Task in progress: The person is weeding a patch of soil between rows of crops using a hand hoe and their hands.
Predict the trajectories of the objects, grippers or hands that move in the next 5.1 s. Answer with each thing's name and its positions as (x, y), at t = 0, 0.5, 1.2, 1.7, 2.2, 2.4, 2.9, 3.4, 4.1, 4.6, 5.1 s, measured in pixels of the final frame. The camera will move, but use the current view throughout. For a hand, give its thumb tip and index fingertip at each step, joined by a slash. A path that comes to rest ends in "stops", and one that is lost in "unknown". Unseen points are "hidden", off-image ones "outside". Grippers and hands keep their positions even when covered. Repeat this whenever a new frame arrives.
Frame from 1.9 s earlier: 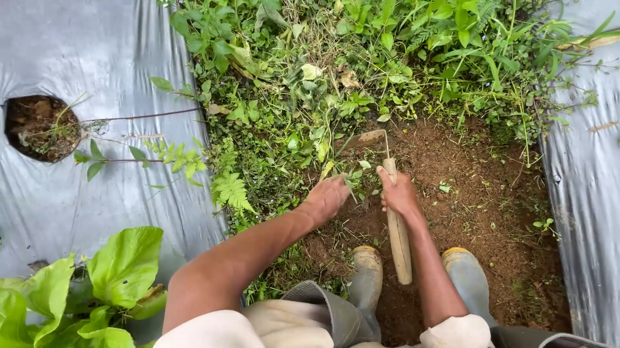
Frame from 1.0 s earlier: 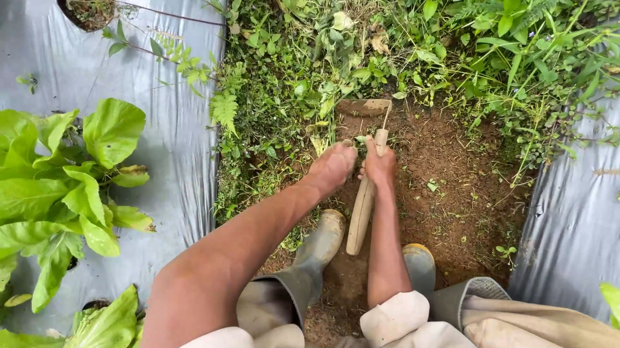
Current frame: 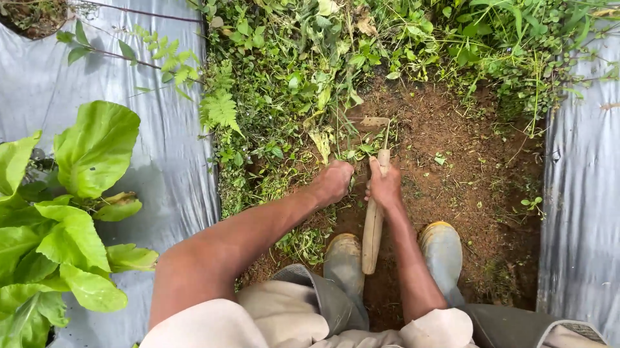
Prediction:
hand hoe with wooden handle: (381, 174) (398, 168) (399, 182) (407, 185) (415, 177) (397, 185) (377, 191) (362, 183) (374, 155) (354, 150) (370, 139)
left hand: (340, 175)/(347, 189) (368, 172)/(371, 150) (351, 170)/(354, 184) (379, 166)/(388, 145) (372, 178)/(380, 165) (376, 160)/(376, 157) (353, 170)/(353, 169) (346, 181)/(344, 177) (326, 153)/(317, 134) (305, 158)/(302, 136) (334, 149)/(335, 130)
right hand: (374, 163)/(370, 173) (393, 157)/(387, 165) (391, 168)/(395, 172) (404, 172)/(396, 183) (415, 163)/(409, 170) (394, 172)/(389, 180) (380, 180)/(374, 185) (358, 175)/(354, 182) (368, 147)/(361, 155) (345, 140)/(348, 149) (366, 130)/(359, 139)

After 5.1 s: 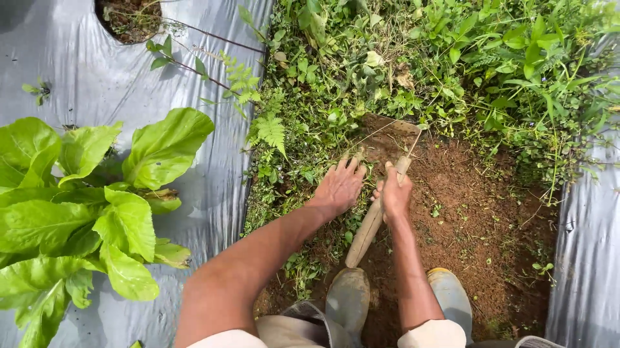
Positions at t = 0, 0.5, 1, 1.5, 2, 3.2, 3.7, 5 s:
hand hoe with wooden handle: (394, 179) (389, 175) (390, 170) (389, 174) (376, 184) (379, 188) (375, 195) (395, 190)
left hand: (363, 182)/(365, 165) (341, 181)/(341, 180) (356, 170)/(347, 176) (354, 170)/(352, 179) (354, 177)/(350, 185) (351, 182)/(346, 185) (353, 198)/(350, 205) (353, 191)/(349, 182)
right hand: (392, 169)/(384, 176) (383, 163)/(377, 173) (384, 159)/(377, 168) (385, 163)/(379, 168) (372, 173)/(371, 182) (373, 179)/(371, 187) (367, 184)/(365, 193) (392, 181)/(386, 187)

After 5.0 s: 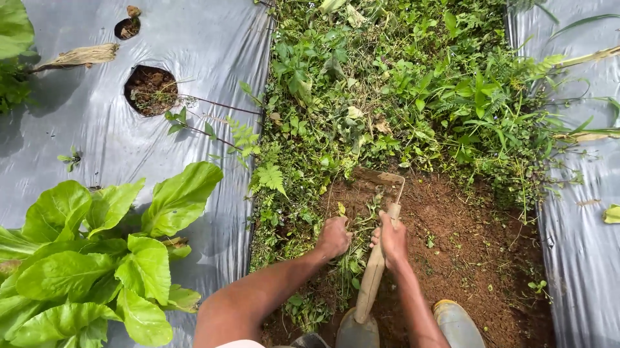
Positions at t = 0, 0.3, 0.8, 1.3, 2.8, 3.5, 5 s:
hand hoe with wooden handle: (387, 225) (384, 238) (379, 260) (455, 241) (350, 230) (350, 211) (363, 208)
left hand: (349, 231)/(344, 222) (336, 228)/(338, 228) (354, 258)/(351, 255) (406, 243)/(418, 208) (313, 227)/(308, 216) (322, 218)/(322, 218) (318, 210)/(311, 210)
right hand: (383, 217)/(379, 223) (375, 226)/(373, 233) (367, 250)/(368, 258) (454, 231)/(451, 237) (339, 219)/(340, 226) (337, 206)/(341, 216) (353, 204)/(356, 214)

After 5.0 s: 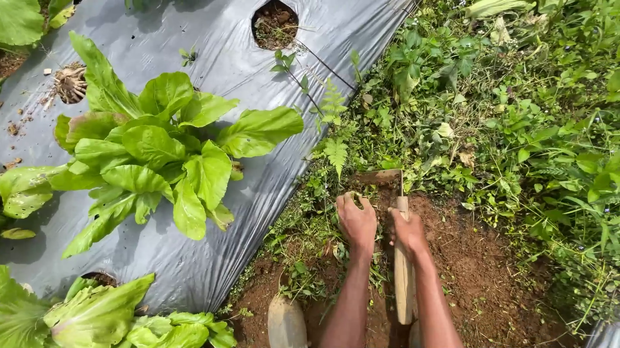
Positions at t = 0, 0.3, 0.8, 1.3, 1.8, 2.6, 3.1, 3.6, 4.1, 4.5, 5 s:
hand hoe with wooden handle: (402, 221) (399, 243) (433, 216) (426, 214) (407, 217) (408, 216) (410, 216) (413, 210) (426, 206) (406, 209) (419, 215)
left hand: (361, 200)/(354, 196) (355, 209)/(341, 197) (380, 230)/(379, 224) (389, 191)/(393, 175) (378, 183)/(360, 179) (365, 190)/(361, 179) (368, 187)/(368, 185) (368, 190)/(363, 184) (365, 194)/(370, 194) (362, 204)/(368, 203) (353, 239)/(361, 243)
right hand: (394, 212)/(392, 222) (391, 231)/(389, 244) (425, 208)/(420, 213) (416, 206)/(415, 214) (394, 214)/(407, 208) (397, 217)/(398, 220) (400, 217)/(405, 216) (402, 206)/(404, 208) (413, 203)/(412, 204) (395, 210)/(395, 210) (407, 214)/(405, 217)

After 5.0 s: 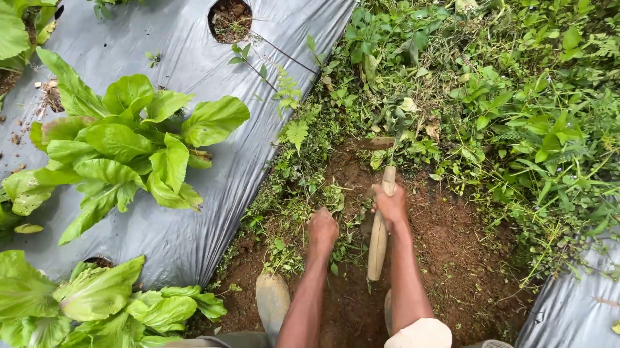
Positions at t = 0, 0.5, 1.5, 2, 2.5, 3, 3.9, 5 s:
hand hoe with wooden handle: (387, 189) (369, 202) (406, 196) (414, 199) (421, 200) (396, 199) (388, 219) (395, 224)
wilted pale green leaf with stalk: hidden hidden (401, 135) (401, 135) (401, 135) (401, 135) (370, 143) (292, 203)
left hand: (323, 215)/(333, 219) (291, 229)/(269, 230) (375, 234)/(377, 218) (363, 250)/(367, 236) (367, 270)/(381, 264) (325, 248)/(331, 240) (354, 180)/(350, 159) (278, 201)/(269, 205)
right hand: (375, 189)/(374, 192) (361, 199)/(363, 202) (397, 199)/(396, 203) (405, 191)/(404, 192) (411, 193)/(409, 195) (388, 194)/(390, 195) (379, 211)/(375, 218) (401, 209)/(394, 217)

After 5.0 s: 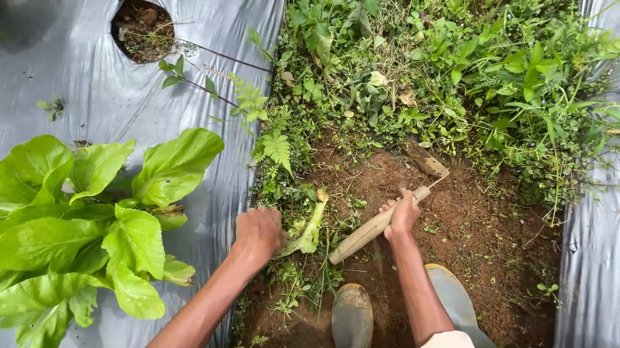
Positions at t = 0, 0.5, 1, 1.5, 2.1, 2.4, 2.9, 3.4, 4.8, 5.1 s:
hand hoe with wooden handle: (404, 206) (387, 200) (388, 206) (376, 198) (403, 225) (407, 224) (375, 225) (377, 218) (372, 237) (422, 233)
wilted pale green leaf with stalk: (310, 230) (280, 238) stops
left hand: (277, 227)/(267, 234) (341, 225)/(343, 203) (343, 209)/(343, 190) (342, 207)/(343, 188) (358, 189)/(359, 179) (345, 196)/(343, 184) (340, 212)/(334, 207) (339, 235)/(334, 221) (355, 197)/(354, 169) (357, 198)/(355, 179)
right hand: (406, 189)/(400, 199) (377, 188)/(375, 198) (379, 199)/(377, 208) (368, 195)/(367, 203) (395, 220)/(393, 222) (395, 221)/(393, 223) (365, 215)/(365, 219) (367, 211)/(365, 217) (363, 226)/(360, 230) (413, 225)/(409, 230)

